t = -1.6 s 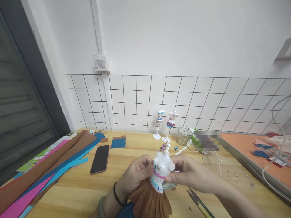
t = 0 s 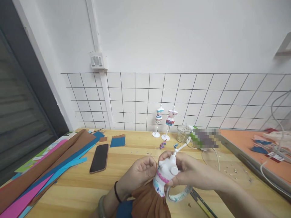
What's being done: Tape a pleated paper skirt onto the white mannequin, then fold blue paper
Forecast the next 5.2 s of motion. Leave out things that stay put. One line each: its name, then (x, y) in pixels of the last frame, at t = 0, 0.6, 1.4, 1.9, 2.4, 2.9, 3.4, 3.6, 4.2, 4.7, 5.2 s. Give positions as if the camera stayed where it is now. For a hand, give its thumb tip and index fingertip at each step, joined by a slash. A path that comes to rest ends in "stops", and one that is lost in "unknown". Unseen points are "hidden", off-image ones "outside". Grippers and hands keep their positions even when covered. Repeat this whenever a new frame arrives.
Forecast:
white mannequin with brown and blue paper skirt: (157, 191) (165, 188) (157, 183) (146, 172) (146, 173) (149, 179) (150, 179) (151, 180) (155, 184) (156, 186) (160, 186)
roll of white tape: (179, 191) (189, 187) (180, 181) (174, 176) (174, 176) (175, 176) (175, 177) (177, 176) (176, 175) (174, 175) hidden
left hand: (157, 167)/(154, 170) (155, 169)/(150, 174) (162, 175)/(162, 158) (153, 163)/(154, 152) (150, 160)/(151, 150) (156, 164)/(158, 155) (158, 164)/(158, 157) (158, 165)/(159, 159) (157, 170)/(161, 163) (159, 173)/(166, 174) (156, 170)/(161, 169)
right hand: (168, 187)/(161, 166) (170, 177)/(170, 177) (163, 167)/(165, 168) (165, 163)/(163, 167) (166, 167)/(165, 176) (160, 161)/(168, 168) (162, 160)/(169, 169) (163, 162)/(171, 170) (164, 164)/(170, 171) (165, 167)/(167, 176) (164, 164)/(163, 171)

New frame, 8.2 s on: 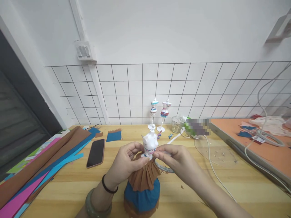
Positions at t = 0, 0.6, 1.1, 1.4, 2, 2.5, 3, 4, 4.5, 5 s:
white mannequin with brown and blue paper skirt: (145, 176) (149, 176) (153, 179) (152, 174) (148, 173) (147, 175) (146, 175) (137, 174) (137, 172) (142, 159)
roll of white tape: (165, 164) (169, 169) (170, 172) (173, 167) (168, 171) (168, 170) (167, 168) (164, 172) stops
left hand: (148, 158)/(147, 151) (150, 162)/(153, 157) (148, 151)/(147, 154) (152, 156)/(155, 160) (152, 159)/(154, 148) (150, 157)/(156, 149) (145, 150)/(152, 146) (144, 150)/(147, 145) (142, 147)/(144, 143) (141, 148)/(143, 138)
right hand: (154, 153)/(151, 158) (158, 161)/(155, 163) (160, 161)/(157, 166) (160, 151)/(159, 156) (156, 155)/(150, 156) (156, 153)/(153, 163) (151, 150)/(159, 161) (149, 159)/(152, 164) (156, 161)/(160, 169) (158, 169)/(160, 178)

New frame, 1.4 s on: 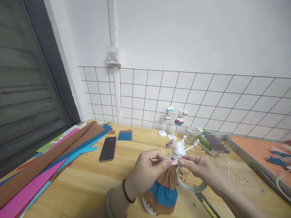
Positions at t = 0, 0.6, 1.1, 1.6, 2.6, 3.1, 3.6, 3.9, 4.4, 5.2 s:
white mannequin with brown and blue paper skirt: (166, 180) (162, 179) (161, 181) (160, 181) (151, 178) (150, 176) (157, 163) (160, 165) (165, 156) (165, 156)
roll of white tape: (191, 178) (187, 181) (188, 181) (185, 178) (181, 181) (180, 183) (180, 182) (181, 188) (181, 189) (178, 177)
left hand: (171, 162)/(173, 167) (169, 165)/(172, 155) (169, 163)/(174, 156) (163, 155)/(169, 152) (161, 155)/(163, 150) (159, 151)/(161, 148) (158, 152)/(160, 143) (162, 157)/(156, 135) (167, 152)/(167, 161) (175, 160)/(173, 163)
right hand: (178, 160)/(174, 164) (175, 162)/(167, 162) (174, 160)/(170, 169) (168, 156)/(176, 169) (166, 165)/(169, 170) (173, 168)/(177, 178) (175, 177)/(178, 186) (176, 177)/(178, 186) (175, 174)/(181, 186) (178, 187)/(184, 196)

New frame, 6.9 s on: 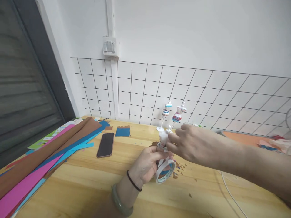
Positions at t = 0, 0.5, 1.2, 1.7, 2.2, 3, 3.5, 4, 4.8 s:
white mannequin with brown and blue paper skirt: (163, 151) (163, 151) (163, 151) (163, 151) (163, 151) (163, 151) (163, 151) (166, 156) (176, 178)
roll of white tape: (165, 172) (165, 172) (166, 173) (166, 173) (167, 180) (217, 213) (212, 176) (208, 176) (218, 177)
small dark scissors: (167, 148) hidden hidden hidden (198, 189) (206, 187) stops
left hand: (173, 154)/(170, 153) (172, 153)/(169, 155) (173, 156)/(171, 155) (171, 155)/(167, 155) (175, 162)/(170, 160) outside/(216, 206) (170, 159)/(168, 161) (166, 154)/(165, 144) (176, 169)/(173, 158)
right hand: (178, 143)/(174, 146) (177, 144)/(178, 148) (183, 141)/(180, 145) unknown

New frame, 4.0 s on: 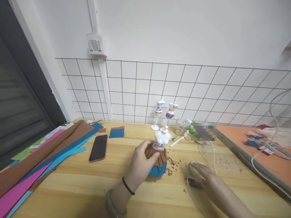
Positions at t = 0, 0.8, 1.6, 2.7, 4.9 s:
white mannequin with brown and blue paper skirt: (158, 155) (166, 177) (165, 178) (129, 141) (126, 154)
left hand: (158, 153)/(157, 143) (166, 168)/(164, 157) (166, 170)/(163, 161) (129, 136)/(127, 131) (111, 200)/(114, 179)
right hand: (192, 172)/(187, 161) (166, 155)/(161, 150) (174, 156)/(169, 158) (172, 140)/(167, 141) (180, 175)/(172, 168)

